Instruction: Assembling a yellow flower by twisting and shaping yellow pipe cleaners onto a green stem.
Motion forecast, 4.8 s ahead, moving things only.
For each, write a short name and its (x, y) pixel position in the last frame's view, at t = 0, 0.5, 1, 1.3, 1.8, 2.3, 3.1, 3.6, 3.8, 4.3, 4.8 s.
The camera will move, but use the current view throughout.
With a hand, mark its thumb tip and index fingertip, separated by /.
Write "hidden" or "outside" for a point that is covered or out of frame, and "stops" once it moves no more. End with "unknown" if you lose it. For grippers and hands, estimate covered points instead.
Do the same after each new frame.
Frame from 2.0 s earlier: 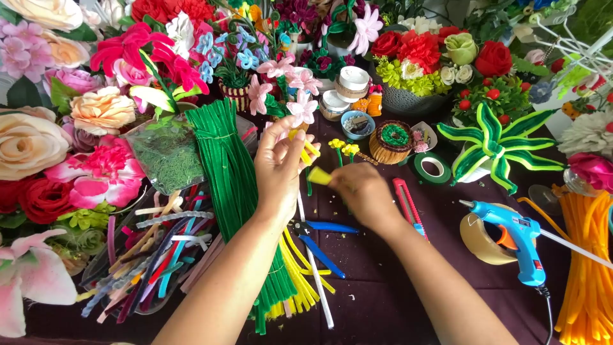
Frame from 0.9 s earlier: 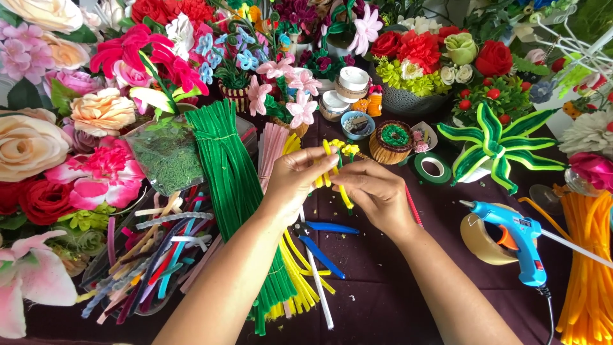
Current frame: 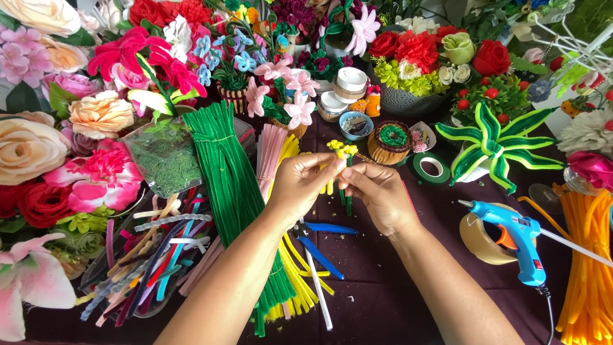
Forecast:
bunch of short yellow pipe cleaner pieces: (333, 172) (331, 170) (328, 172) (329, 173) (342, 171) (343, 180) (337, 185) (329, 185) (328, 188) (326, 172) (314, 160)
left hand: (343, 161)/(347, 154) (334, 158)/(338, 150) (332, 159)/(337, 155) (335, 158)/(340, 154) (345, 169)/(344, 168) (344, 181)/(340, 184) (340, 183)/(337, 186) (335, 180)/(333, 190) (337, 181)/(337, 185) (331, 161)/(334, 157) (319, 147)/(320, 141)
right hand: (344, 171)/(341, 178) (346, 173)/(343, 176) (340, 177)/(335, 185) (340, 179)/(336, 185) (347, 169)/(348, 161) (349, 179)/(348, 180) (344, 179)/(341, 183) (339, 178)/(339, 182) (339, 177)/(340, 181) (335, 176)/(334, 179) (360, 167)/(363, 162)

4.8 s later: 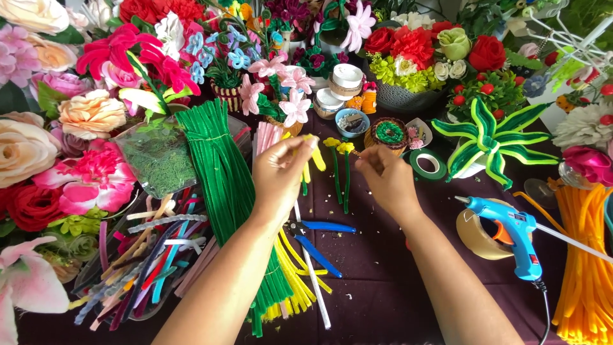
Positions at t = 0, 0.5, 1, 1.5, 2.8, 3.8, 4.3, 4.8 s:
bunch of short yellow pipe cleaner pieces: (310, 158) (307, 154) (306, 154) (309, 154) (309, 154) (310, 155) (319, 162) (326, 165)
yellow pipe cleaner flower with green stem: (347, 177) (348, 176) (409, 100) (404, 101) (395, 114) (347, 159) (344, 147) (344, 147)
left hand: (316, 144)/(317, 138) (308, 136)/(308, 131) (307, 137)/(308, 133) (309, 138)/(311, 134) (311, 139)/(312, 135) (311, 139)/(311, 133) (330, 151)/(327, 141) (335, 161)/(328, 157)
right hand: (357, 164)/(360, 159) (351, 181)/(352, 170) (408, 111)/(406, 108) (399, 119)/(398, 116) (393, 125)/(395, 125) (353, 149)/(350, 151) (327, 162)/(323, 161) (331, 169)/(327, 169)

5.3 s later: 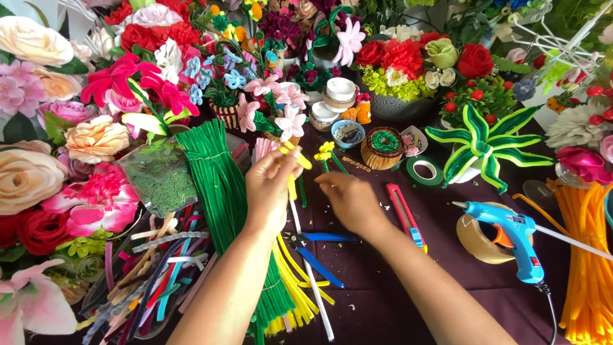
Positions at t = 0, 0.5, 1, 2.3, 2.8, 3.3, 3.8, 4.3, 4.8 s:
bunch of short yellow pipe cleaner pieces: (295, 163) (287, 159) (287, 158) (320, 176) (327, 182) (316, 184) (320, 178) (323, 177) (329, 180)
left hand: (296, 152)/(298, 154) (283, 148)/(277, 136) (288, 151)/(278, 134) (324, 171)/(323, 157) (327, 177)/(332, 170) (325, 185)/(327, 175) (318, 175)/(324, 154) (327, 183)/(333, 156) (332, 187)/(337, 156)
right hand: (322, 187)/(317, 181) (300, 218)/(295, 216) (293, 227)/(291, 219) (340, 179)/(342, 161) (334, 186)/(335, 168) (328, 196)/(322, 175) (342, 175)/(335, 160) (351, 161)/(350, 154) (344, 166)/(341, 160)

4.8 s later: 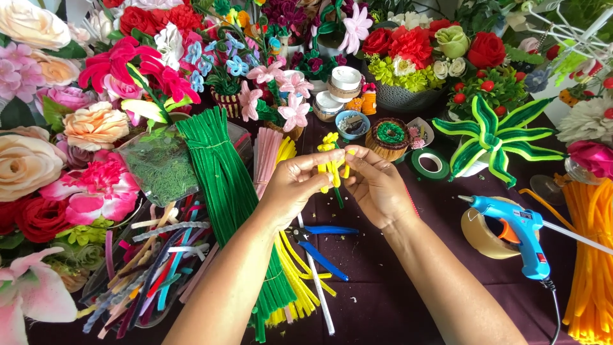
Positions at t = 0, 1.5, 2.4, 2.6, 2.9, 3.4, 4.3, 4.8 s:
bunch of short yellow pipe cleaner pieces: (332, 172) (337, 177) (335, 182) (334, 183) (339, 182) (334, 163) (333, 199) (332, 218)
left hand: (335, 178)/(340, 146) (335, 166)/(334, 154) (334, 167)/(332, 152) (335, 166)/(332, 153) (342, 174)/(340, 156) (325, 157)/(321, 144) (228, 117)/(226, 103) (248, 122)/(244, 108)
right hand: (347, 157)/(345, 151) (337, 166)/(340, 157) (330, 173)/(326, 161) (330, 175)/(324, 164) (338, 164)/(336, 153) (350, 158)/(349, 153) (276, 231)/(262, 230) (258, 240)/(249, 253)

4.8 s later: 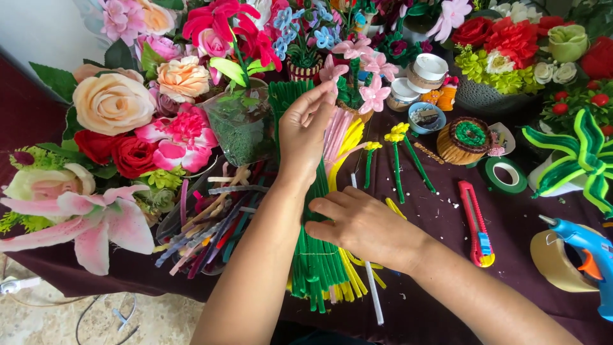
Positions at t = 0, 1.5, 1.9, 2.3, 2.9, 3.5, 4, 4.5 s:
long green pipe cleaner: hidden (475, 207) (404, 159) (382, 175) (399, 161) (377, 167) (382, 170) (376, 161)
left hand: (335, 96)/(332, 81) (341, 106)/(346, 96) (383, 126)/(384, 116) (354, 110)/(360, 105) (401, 157)/(401, 145) (367, 122)/(369, 120) (381, 134)/(386, 117) (374, 126)/(382, 113)
right hand: (324, 216)/(313, 226) (486, 216)/(486, 217) (410, 165)/(405, 171) (389, 181)/(378, 193) (404, 169)/(388, 179) (394, 183)/(388, 168) (371, 205)/(365, 197) (377, 186)/(370, 194)

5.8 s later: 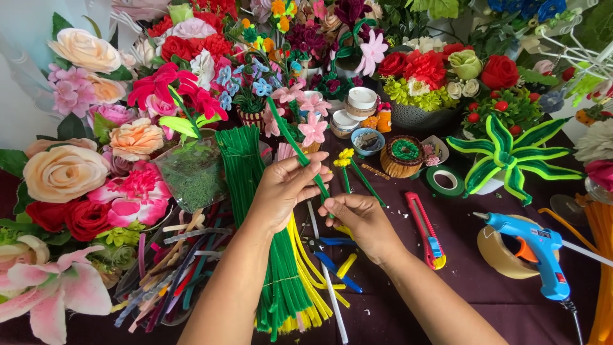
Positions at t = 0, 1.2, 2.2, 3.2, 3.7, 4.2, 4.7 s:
short yellow pipe cleaner piece: hidden hidden hidden hidden (346, 192) (329, 175) (330, 176)
long green pipe cleaner: (317, 178) (423, 192) (339, 194) (384, 246) (389, 226) (392, 220) (385, 226)
left hand: (320, 165)/(323, 153) (336, 192)/(300, 151) (283, 145)/(289, 147) (332, 175)/(331, 157) (350, 204)/(346, 185) (326, 177)/(328, 163) (328, 176)/(333, 160)
right hand: (323, 202)/(319, 214) (438, 167)/(423, 164) (347, 202)/(338, 212) (350, 222)/(349, 220) (351, 191)/(348, 193) (366, 175)/(355, 184) (359, 177)/(348, 182)

